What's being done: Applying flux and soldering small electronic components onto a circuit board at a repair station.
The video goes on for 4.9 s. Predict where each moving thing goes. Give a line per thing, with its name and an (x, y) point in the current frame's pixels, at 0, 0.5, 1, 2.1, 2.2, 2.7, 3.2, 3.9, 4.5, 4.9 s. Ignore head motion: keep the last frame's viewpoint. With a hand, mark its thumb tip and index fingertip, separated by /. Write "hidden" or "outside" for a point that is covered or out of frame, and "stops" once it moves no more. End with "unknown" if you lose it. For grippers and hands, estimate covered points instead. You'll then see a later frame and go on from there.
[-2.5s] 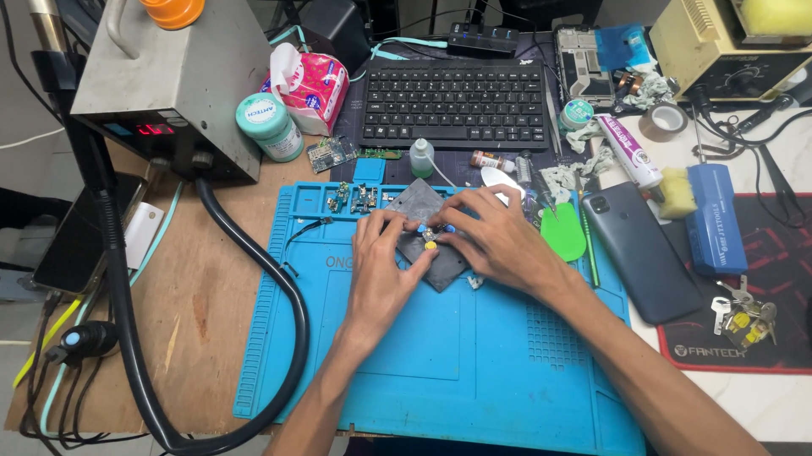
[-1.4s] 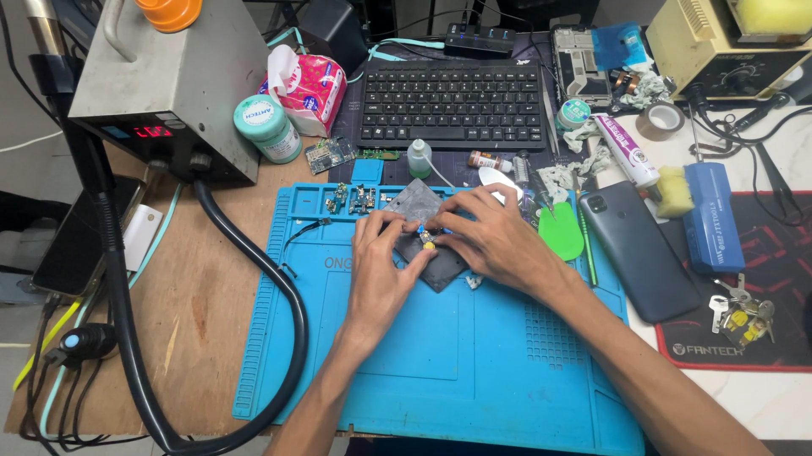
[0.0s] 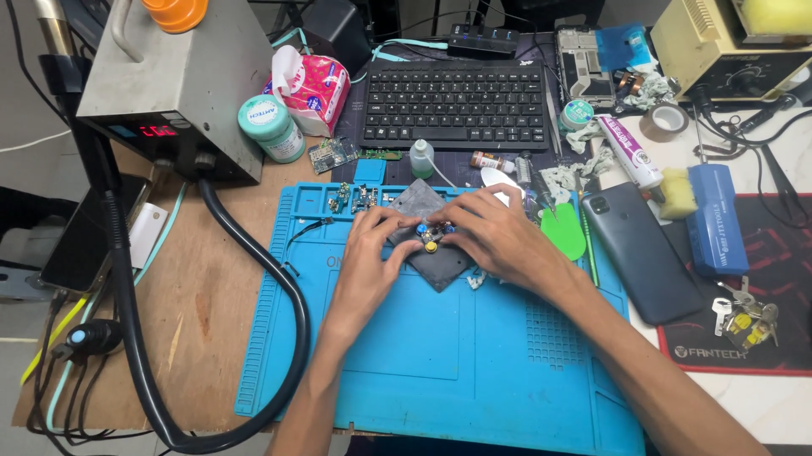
right hand: (442, 238)/(436, 223) (456, 239)/(456, 215) (453, 242)/(455, 222) (454, 239)/(454, 224) (453, 240)/(454, 223) (453, 240)/(453, 224) (453, 239)/(451, 225) (451, 243)/(450, 216) (452, 240)/(452, 227) (444, 239)/(451, 231)

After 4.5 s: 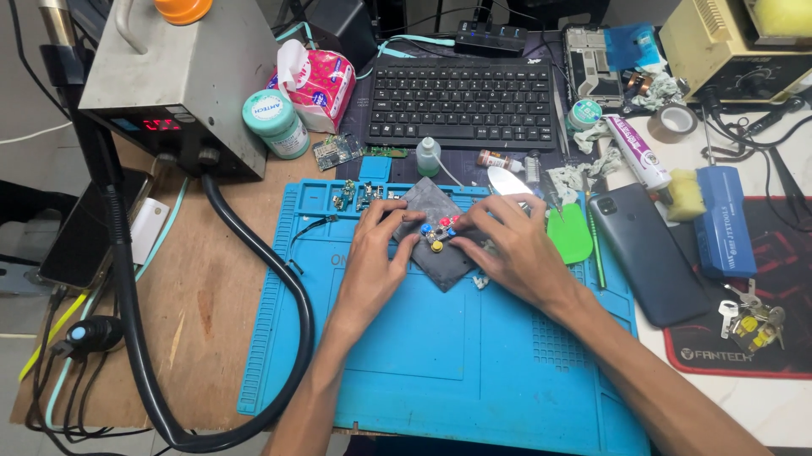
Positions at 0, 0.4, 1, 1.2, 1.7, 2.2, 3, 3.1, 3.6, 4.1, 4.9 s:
small blue magnetic holder knob: (450, 232) (451, 232) (452, 234) (452, 235) hidden hidden (423, 240) stops
left hand: (416, 236)/(426, 217) (416, 238)/(428, 221) (415, 235)/(427, 219) (415, 234)/(426, 218) (413, 234)/(425, 217) (399, 225)/(415, 208) (417, 240)/(420, 221) (419, 240)/(420, 222) (429, 244)/(422, 230) (426, 244)/(419, 240) (427, 246)/(417, 238)
right hand: (458, 240)/(459, 227) (451, 239)/(457, 231) (450, 239)/(455, 231) (450, 238)/(455, 231) (463, 242)/(468, 234) (428, 253)/(426, 251) (451, 268)/(453, 212) (450, 270)/(454, 213) (450, 270)/(455, 211) (450, 270)/(454, 213) (439, 254)/(444, 240)

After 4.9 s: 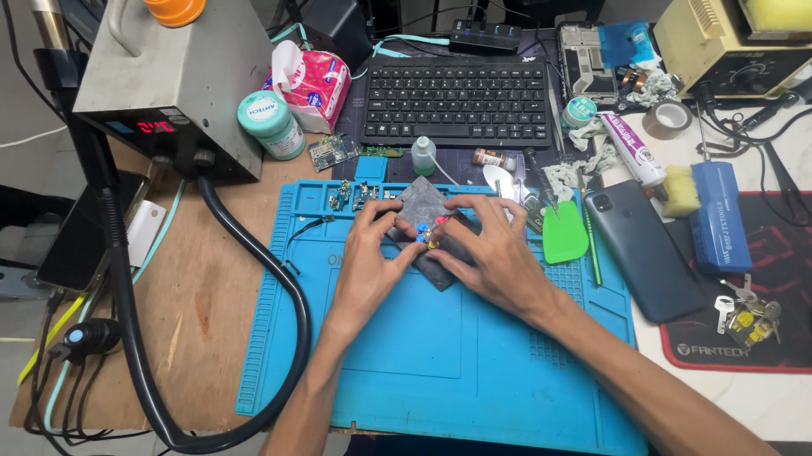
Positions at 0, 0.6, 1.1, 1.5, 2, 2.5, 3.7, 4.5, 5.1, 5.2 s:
left hand: (424, 246)/(413, 238) (425, 245)/(416, 237) (425, 248)/(416, 222) (424, 251)/(416, 228) (425, 253)/(417, 231) (424, 250)/(419, 229) (437, 251)/(420, 231) (439, 252)/(418, 230) (451, 244)/(427, 225) (449, 241)/(425, 224)
right hand: (436, 254)/(440, 239) (435, 253)/(440, 241) (449, 248)/(452, 209) (455, 248)/(456, 223) (460, 223)/(457, 221) (448, 240)/(442, 222) (456, 241)/(452, 218) (454, 241)/(453, 215) (471, 227)/(473, 223) (472, 228)/(475, 228)

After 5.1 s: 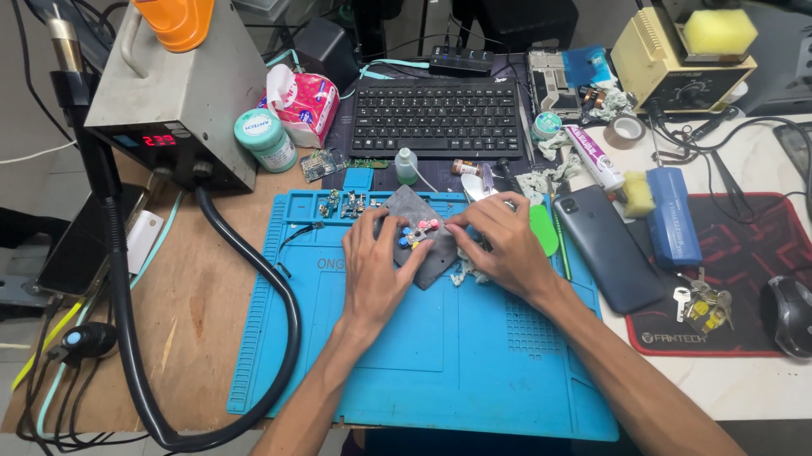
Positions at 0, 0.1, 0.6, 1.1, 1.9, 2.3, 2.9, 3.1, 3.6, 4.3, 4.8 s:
blue handheld tool with thin metal rods: (672, 217) (672, 217) (672, 217) (672, 217) (666, 213) (661, 211) (669, 186) (687, 184) (555, 191) (512, 224) (511, 226)
left hand: (431, 245)/(409, 228) (429, 242)/(407, 227) (436, 229)/(420, 227) (492, 209)/(473, 227) (557, 174)/(625, 208) (470, 169)/(563, 175) (473, 199)/(531, 192) (486, 205)/(538, 198) (458, 197)/(500, 169) (404, 157)/(435, 137) (404, 159)/(436, 141)
right hand: (449, 228)/(450, 225) (449, 229)/(453, 229) (459, 223)/(475, 233) (518, 178)/(516, 173) (656, 189)/(688, 180) (648, 192)/(684, 191) (632, 208)/(684, 173) (656, 201)/(707, 165) (533, 187)/(536, 147) (488, 238)/(494, 201) (487, 236)/(495, 205)

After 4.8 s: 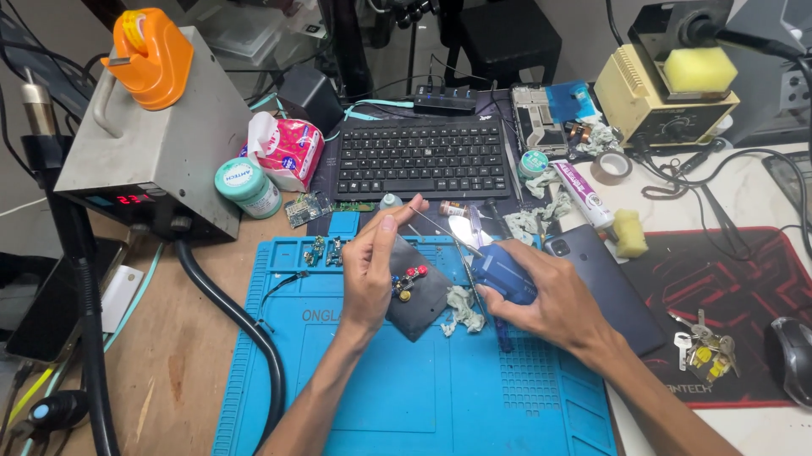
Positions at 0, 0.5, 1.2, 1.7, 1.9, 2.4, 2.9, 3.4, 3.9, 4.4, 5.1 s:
left hand: (387, 218)/(420, 196) (380, 218)/(422, 196) (327, 221)/(423, 181) (316, 216)/(425, 184) (318, 217)/(427, 186) (318, 216)/(428, 186) (319, 216)/(428, 186) (344, 229)/(419, 186) (352, 231)/(423, 186) stops

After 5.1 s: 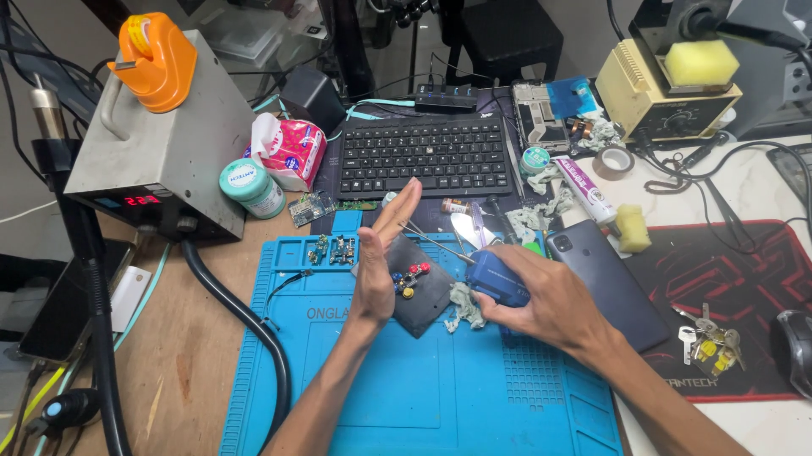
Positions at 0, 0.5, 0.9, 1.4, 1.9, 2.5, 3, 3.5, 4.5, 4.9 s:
blue handheld tool with thin metal rods: (497, 279) (500, 276) (499, 277) (498, 277) (496, 279) (516, 260) (517, 259) (506, 269) (562, 278) (533, 249)
left hand: (358, 231)/(423, 183) (346, 226)/(423, 184) (346, 224)/(425, 185) (343, 224)/(425, 186) (345, 225)/(424, 185) (416, 219)/(436, 207) (400, 230)/(440, 200) (347, 203)/(397, 174) (357, 209)/(415, 180) (399, 213)/(446, 236)
right hand: (473, 297)/(482, 253) (475, 292)/(485, 250) (474, 294)/(483, 252) (471, 294)/(483, 251) (472, 295)/(482, 253) (494, 272)/(509, 231) (494, 267)/(509, 228) (482, 282)/(490, 244) (593, 219)/(498, 213) (507, 248)/(526, 201)

